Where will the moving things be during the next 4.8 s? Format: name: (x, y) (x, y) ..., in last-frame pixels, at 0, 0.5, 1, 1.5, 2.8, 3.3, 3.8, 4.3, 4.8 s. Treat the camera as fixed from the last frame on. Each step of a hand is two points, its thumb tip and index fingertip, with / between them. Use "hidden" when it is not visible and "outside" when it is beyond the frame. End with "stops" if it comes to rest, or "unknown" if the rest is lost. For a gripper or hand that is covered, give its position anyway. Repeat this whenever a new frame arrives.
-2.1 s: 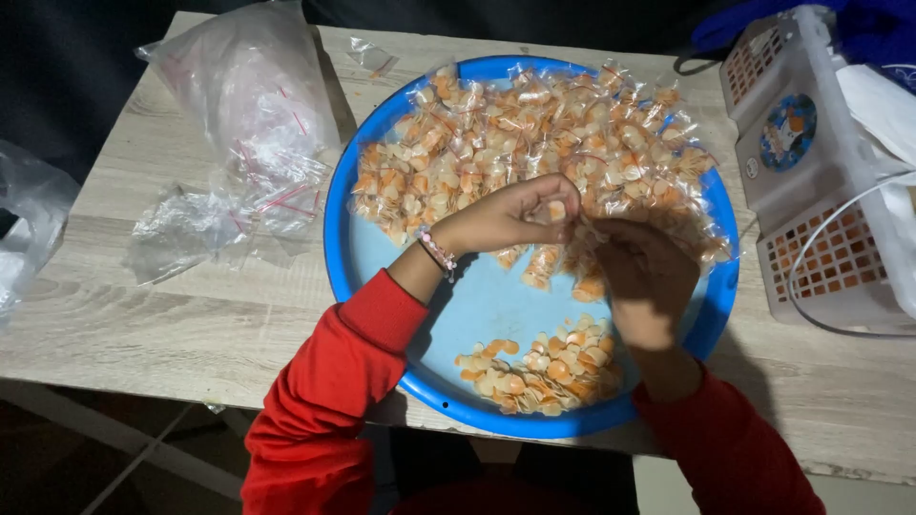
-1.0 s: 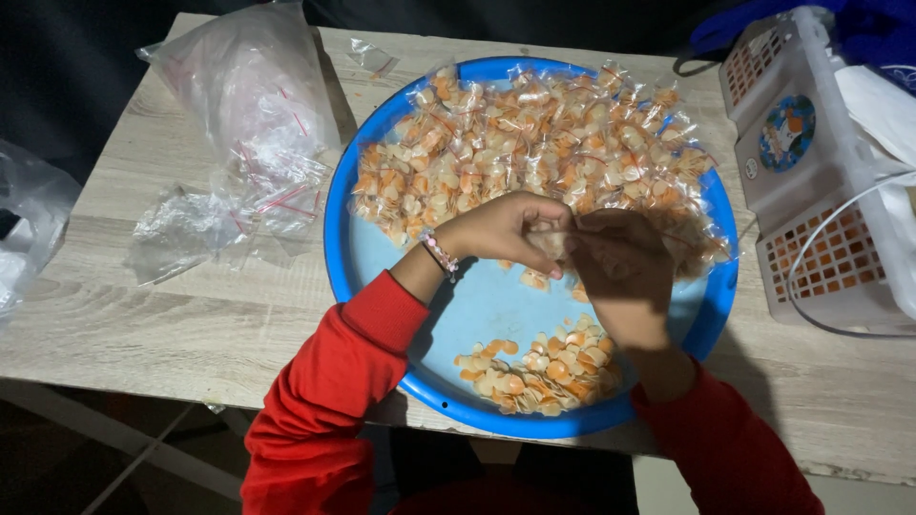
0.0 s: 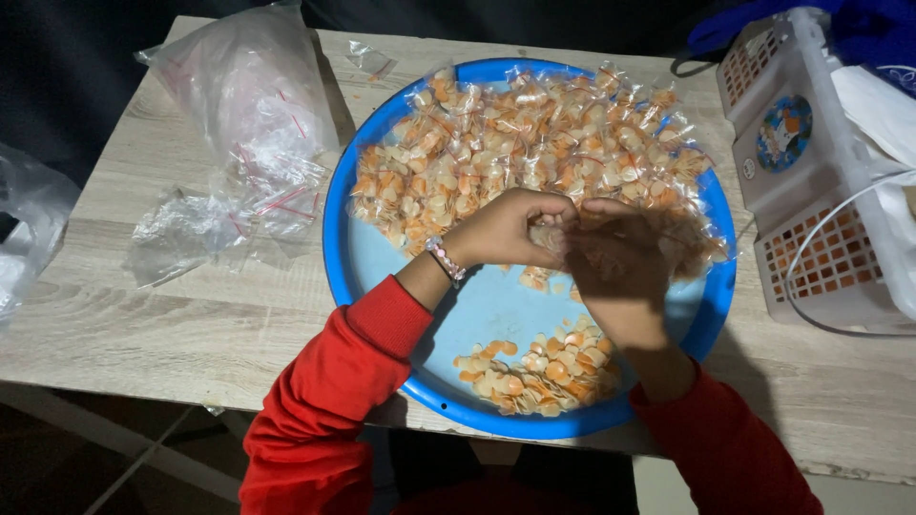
small clear plastic bag of chips: (550, 235) (513, 166) (520, 165) (523, 166) (552, 258) (549, 260) (549, 255) (549, 251) (548, 245)
left hand: (563, 263)/(572, 234) (553, 179)/(538, 148) (551, 175)/(539, 147) (556, 179)/(544, 152) (551, 298)/(559, 267) (549, 297)/(555, 268) (559, 306)/(555, 269) (556, 293)/(575, 258) (557, 282)/(564, 251)
right hand: (567, 238)/(567, 238) (566, 282)/(579, 283) (557, 314)/(565, 319) (552, 312)/(564, 316) (565, 250)/(568, 242) (563, 248)/(566, 244) (566, 249)/(560, 250) (581, 241)/(566, 242) (582, 238)/(555, 242)

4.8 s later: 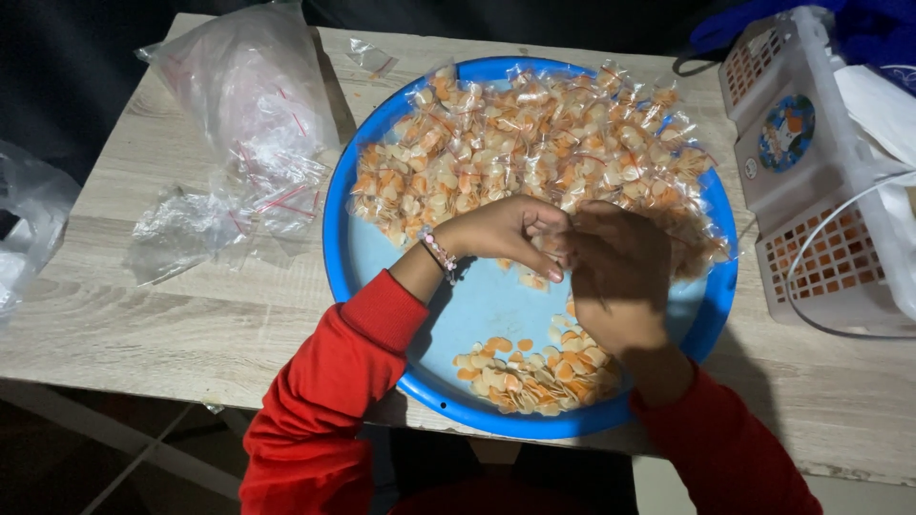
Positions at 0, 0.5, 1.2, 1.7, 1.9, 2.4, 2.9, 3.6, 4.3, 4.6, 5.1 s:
small clear plastic bag of chips: (551, 245) (534, 184) (527, 207) (530, 205) (539, 211) (543, 243) (537, 207) (537, 211) (539, 212) (538, 215) (544, 250)
left hand: (560, 282)/(566, 251) (565, 209)/(565, 178) (539, 170)/(572, 205) (553, 198)/(567, 193) (562, 235)/(569, 219) (552, 273)/(555, 251) (568, 230)/(569, 209) (566, 238)/(569, 218) (563, 238)/(568, 218) (561, 240)/(568, 221) (559, 286)/(570, 264)
right hand: (586, 237)/(558, 241) (520, 330)/(491, 327) (526, 367)/(523, 371) (517, 356)/(514, 361) (556, 279)/(561, 273) (574, 238)/(562, 232) (526, 352)/(498, 338) (524, 355)/(524, 355) (522, 354)/(523, 355) (544, 301)/(543, 295) (577, 248)/(587, 243)

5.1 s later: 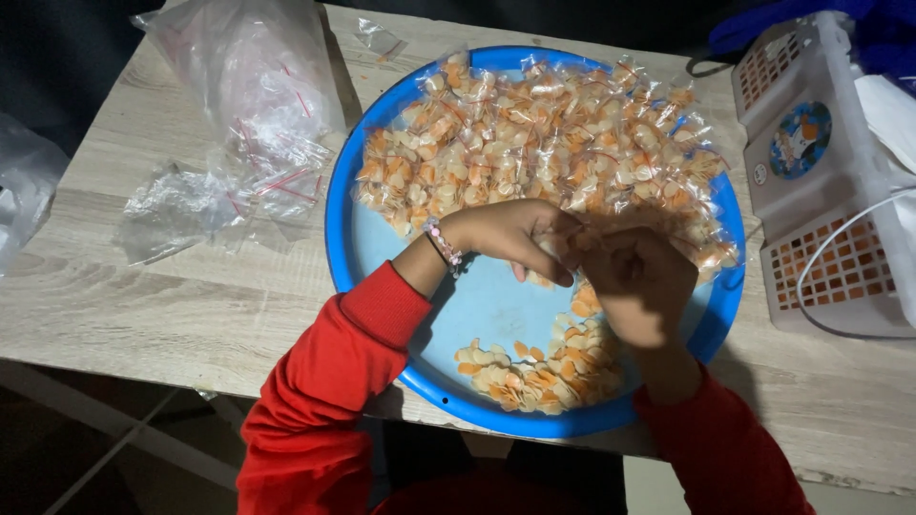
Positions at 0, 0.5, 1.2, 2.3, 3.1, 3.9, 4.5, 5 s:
small clear plastic bag of chips: (557, 249) (553, 249) (553, 246) (557, 228) (460, 115) (388, 216) (378, 231) (378, 231)
left hand: (572, 286)/(581, 264) (572, 283)/(578, 263) (575, 283)/(577, 261) (579, 247)/(594, 226) (491, 106)/(480, 95) (383, 194)/(356, 197) (255, 220)/(222, 207) (229, 202)/(219, 196)
right hand: (590, 248)/(600, 243) (594, 240)/(595, 228) (582, 241)/(578, 204) (591, 232)/(584, 228) (526, 347)/(508, 338) (527, 347)/(523, 344) (530, 347)/(527, 343) (539, 303)/(532, 315)

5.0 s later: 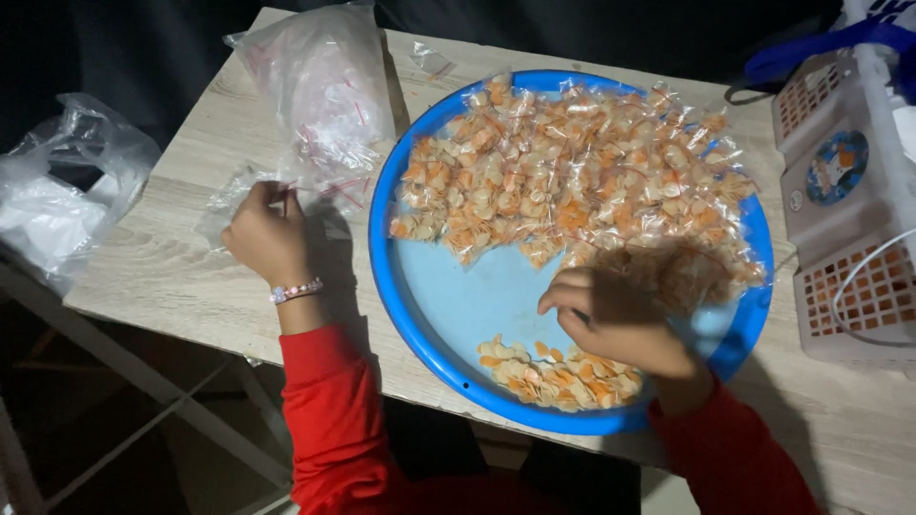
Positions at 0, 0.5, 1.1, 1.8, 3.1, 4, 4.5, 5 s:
small clear plastic bag: (282, 197) (620, 259) (620, 245) (620, 234) (624, 248) (615, 230) (610, 216) (591, 189)
left hand: (290, 195)/(282, 188) (609, 267)/(613, 268) (622, 259)/(630, 245) (629, 239)/(613, 228) (621, 244)/(634, 234) (625, 255)/(650, 222) (625, 233)/(641, 197) (618, 207)/(620, 176)
right hand: (561, 304)/(553, 317) (627, 268)/(622, 243) (617, 243)/(643, 236) (628, 237)/(643, 226) (624, 231)/(646, 253) (643, 237)/(631, 232) (615, 248)/(602, 239) (537, 389)/(498, 327)

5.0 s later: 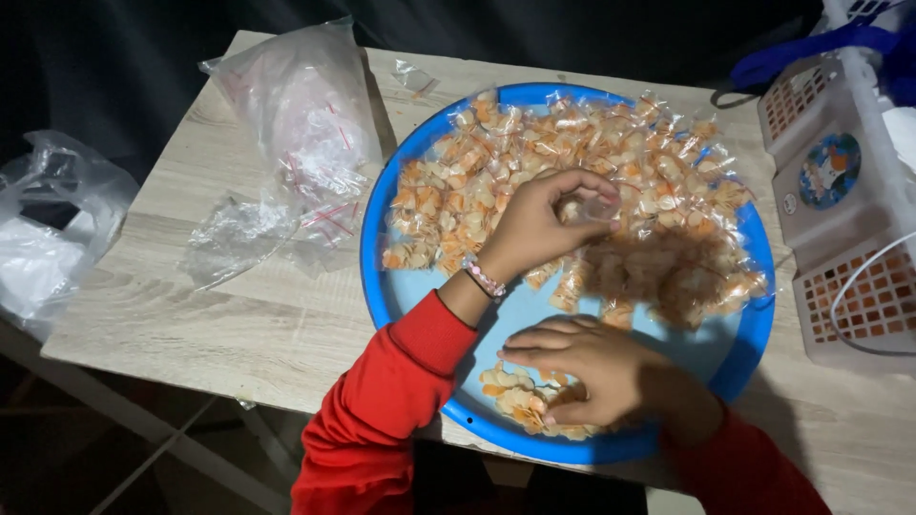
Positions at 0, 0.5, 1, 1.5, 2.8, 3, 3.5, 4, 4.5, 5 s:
small clear plastic bag: (587, 210) (598, 245) (583, 256) (589, 271) (590, 248) (588, 246) (591, 251) stops
left hand: (616, 227)/(616, 195) (613, 270)/(626, 227) (591, 292)/(613, 254) (591, 327)/(610, 287) (582, 272)/(615, 244) (596, 279)/(614, 249) (593, 281)/(603, 257) (604, 292)/(607, 254) (606, 307)/(609, 261) (613, 300)/(613, 263)
right hand: (543, 418)/(499, 354) (554, 403)/(546, 396) (550, 367)/(548, 357) (592, 272)/(606, 271) (515, 406)/(493, 388) (520, 422)/(480, 392) (530, 392)/(530, 395) (620, 338)/(607, 336) (625, 272)/(610, 266) (626, 283)/(608, 281)

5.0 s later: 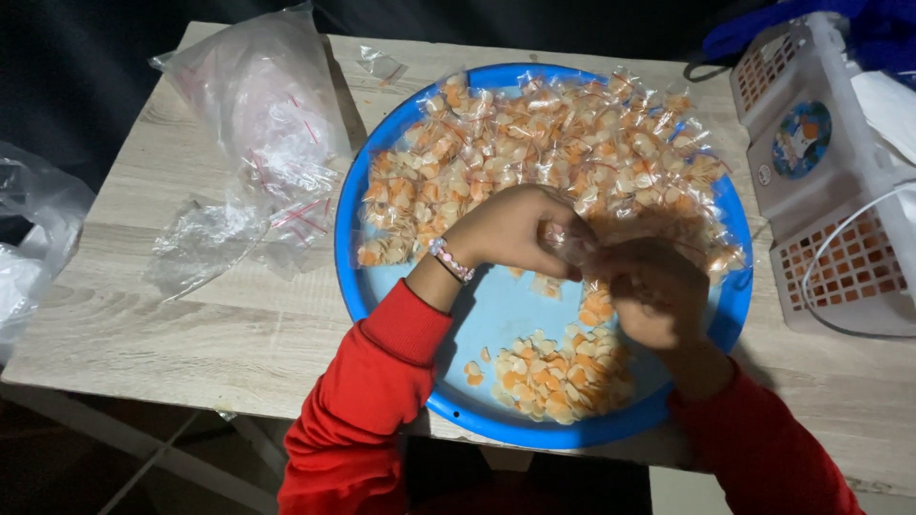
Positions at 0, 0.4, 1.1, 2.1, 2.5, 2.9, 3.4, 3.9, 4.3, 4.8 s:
small clear plastic bag: (570, 242) (566, 237) (566, 238) (562, 237) (562, 239) (571, 271) (575, 284) (572, 281) (570, 278) (567, 273)
left hand: (590, 286)/(589, 248) (579, 274)/(575, 240) (578, 273)/(581, 237) (580, 276)/(585, 233) (576, 279)/(583, 240) (570, 302)/(587, 265) (573, 327)/(571, 285) (572, 322)/(569, 285) (569, 317)/(565, 280) (567, 310)/(574, 277)
right hand: (603, 267)/(585, 266) (573, 316)/(562, 325) (591, 324)/(590, 321) (578, 366)/(575, 362) (567, 373)/(567, 364) (604, 304)/(603, 288) (603, 282)/(607, 261) (598, 277)/(602, 256) stops

